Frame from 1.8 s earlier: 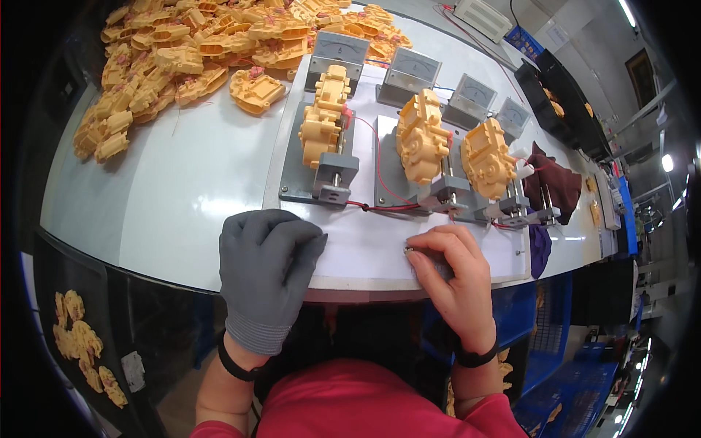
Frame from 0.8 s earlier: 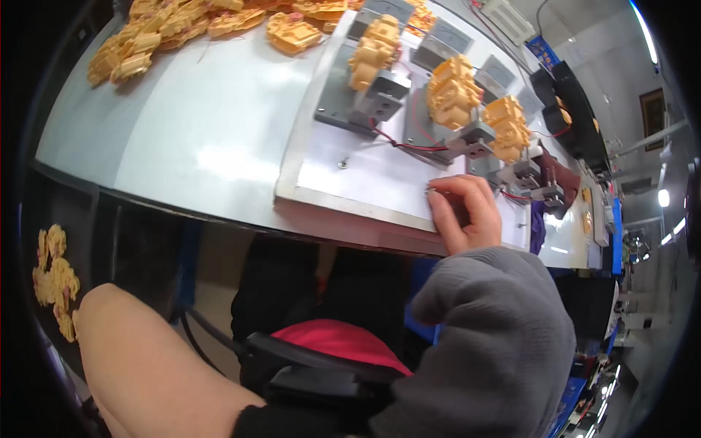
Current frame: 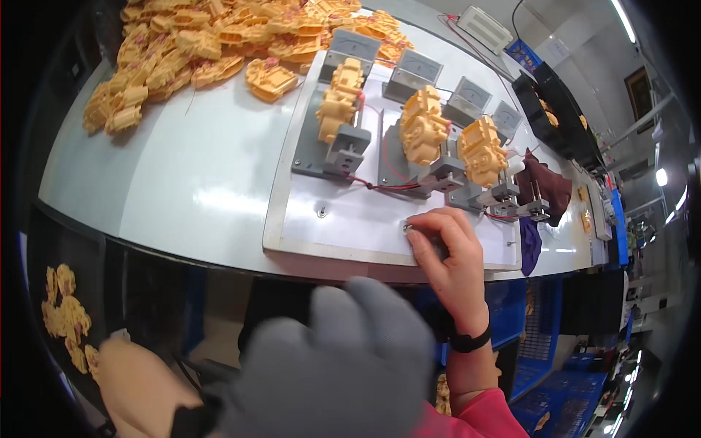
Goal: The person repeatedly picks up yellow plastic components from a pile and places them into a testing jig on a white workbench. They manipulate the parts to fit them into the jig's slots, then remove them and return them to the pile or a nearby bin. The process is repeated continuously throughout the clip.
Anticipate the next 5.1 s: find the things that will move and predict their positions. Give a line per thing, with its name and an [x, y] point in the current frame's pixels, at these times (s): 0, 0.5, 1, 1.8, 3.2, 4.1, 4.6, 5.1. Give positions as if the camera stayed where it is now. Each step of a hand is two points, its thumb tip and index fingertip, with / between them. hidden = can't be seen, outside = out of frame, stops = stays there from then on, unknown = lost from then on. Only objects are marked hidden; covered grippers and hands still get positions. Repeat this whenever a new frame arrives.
yellow plastic gearbox housing: [340, 101] [340, 101] [340, 101] [340, 101] [340, 101] [340, 101] [352, 89] [456, 242]
left hand: [353, 327]/[345, 316] [311, 251]/[316, 221] [311, 244]/[310, 225] [308, 225]/[307, 215] [322, 231]/[320, 221] [337, 71]/[347, 60] [372, 109]/[338, 66] [395, 265]/[446, 169]
right hand: [407, 236]/[410, 224] [412, 250]/[414, 235] [410, 254]/[414, 234] [409, 241]/[410, 230] [413, 244]/[417, 231] [333, 206]/[364, 146] [317, 223]/[332, 169] [425, 291]/[449, 192]

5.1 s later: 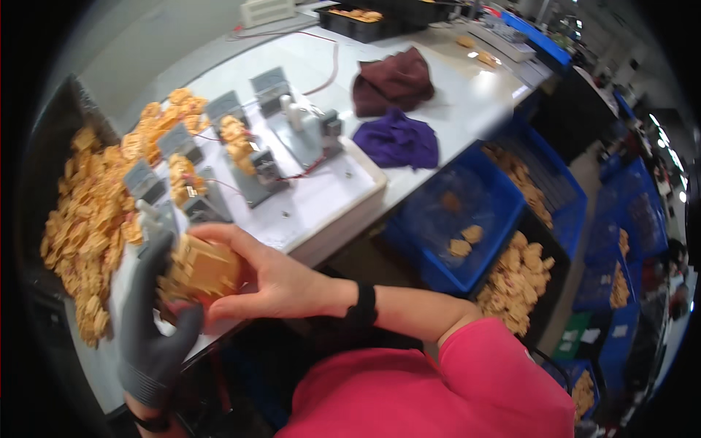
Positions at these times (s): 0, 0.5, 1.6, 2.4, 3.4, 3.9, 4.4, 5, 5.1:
yellow plastic gearbox housing: [200, 269] [519, 257] hidden hidden hidden hidden hidden hidden hidden
left hand: [186, 311]/[162, 239] [198, 316]/[169, 285] [216, 316]/[192, 298] [215, 305]/[192, 289] [215, 306]/[193, 290] [214, 305]/[194, 289] [216, 313]/[197, 296] [211, 318]/[193, 301] [210, 318]/[193, 300]
right hand: [213, 313]/[193, 235] [511, 265]/[515, 256] [266, 261]/[254, 251] [276, 243]/[267, 239] [275, 247]/[268, 244] [273, 247]/[266, 242] [269, 261]/[257, 252] [255, 268]/[244, 258] [255, 267]/[244, 257]

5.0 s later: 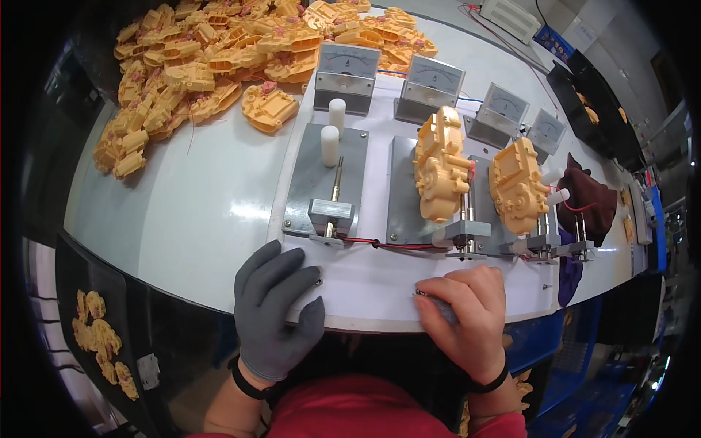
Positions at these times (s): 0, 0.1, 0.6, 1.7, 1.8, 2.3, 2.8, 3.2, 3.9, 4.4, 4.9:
yellow plastic gearbox housing: [440, 164] [440, 164] [440, 164] [440, 164] [440, 164] [414, 158] [465, 382] [533, 326] hidden hidden hidden
left hand: [315, 302]/[312, 273] [312, 300]/[311, 271] [295, 299]/[305, 273] [286, 278]/[280, 224] [341, 239]/[381, 142] [393, 163]/[412, 163] [417, 409]/[484, 368] [221, 302]/[226, 273] [252, 281]/[250, 245] [263, 303]/[261, 262] [267, 301]/[261, 260]
right hand: [420, 298]/[428, 289] [420, 297]/[429, 288] [419, 292]/[428, 287] [430, 289]/[478, 250] [425, 280]/[473, 225] [406, 297]/[427, 257] [450, 386]/[473, 355] [532, 328]/[542, 320] [499, 295]/[505, 285] [508, 301]/[512, 293] [503, 307]/[509, 293]

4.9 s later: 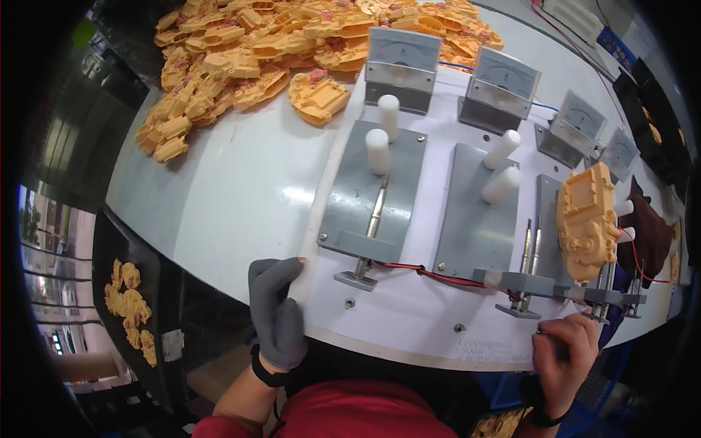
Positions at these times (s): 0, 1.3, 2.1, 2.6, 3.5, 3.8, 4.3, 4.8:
yellow plastic gearbox housing: [587, 222] [587, 222] [587, 222] [606, 214] [181, 391] [139, 382] stops
yellow plastic gearbox housing: [171, 129] [171, 129] [171, 129] [171, 129] [171, 129] [188, 122] [168, 160] [190, 209]
left hand: [294, 306]/[293, 263] [278, 297]/[284, 257] [395, 331]/[505, 217] [584, 207]/[585, 197] [158, 202]/[149, 170] [198, 148]/[182, 128] [157, 154]/[174, 144] [167, 181]/[208, 172]
right hand: [539, 343]/[549, 331] [524, 335]/[537, 330] [546, 306]/[577, 281] [545, 290]/[563, 270] [578, 285]/[601, 258] [581, 294]/[605, 266] [577, 292]/[603, 262] [513, 349]/[551, 328]

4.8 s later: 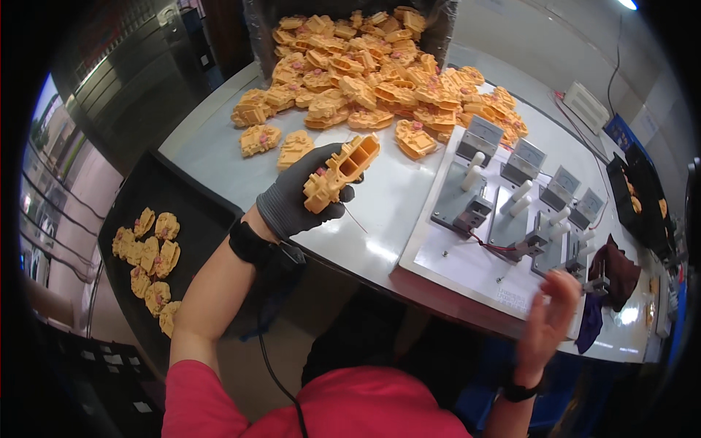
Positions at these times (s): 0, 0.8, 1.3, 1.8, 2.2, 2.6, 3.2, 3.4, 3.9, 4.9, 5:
yellow plastic gearbox housing: [341, 173] [396, 172] [465, 150] [470, 175] stops
left hand: [324, 147]/[351, 157] [380, 158]/[412, 180] [486, 146]/[461, 107] [496, 175]/[479, 143] [385, 403]/[390, 404] outside outside [243, 404]/[267, 421] [246, 420]/[267, 430] [378, 227]/[392, 209] [384, 229]/[398, 210]
right hand: [531, 297]/[552, 273] [454, 251]/[476, 214] [449, 260]/[464, 229] [449, 259]/[465, 227] [432, 306]/[450, 283] [439, 334]/[446, 314] [457, 361]/[463, 341] [466, 369]/[473, 349] [472, 373]/[475, 358] [300, 354]/[296, 351] [296, 346]/[293, 343]

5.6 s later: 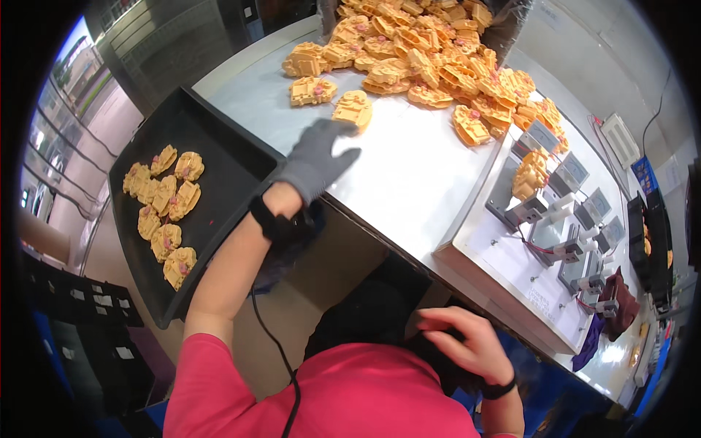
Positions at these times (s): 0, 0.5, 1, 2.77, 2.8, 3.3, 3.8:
yellow plastic gearbox housing: [353, 111] [342, 108] [478, 294] [486, 174] [481, 172] [420, 142] [410, 147]
left hand: [355, 153]/[350, 129] [353, 104]/[340, 98] [455, 318]/[483, 278] [470, 189]/[482, 158] [466, 187]/[478, 157] [423, 138]/[416, 118] [411, 143]/[401, 129]
right hand: [431, 338]/[424, 312] [503, 342]/[506, 328] [498, 330]/[518, 279] [557, 274]/[568, 252] stops

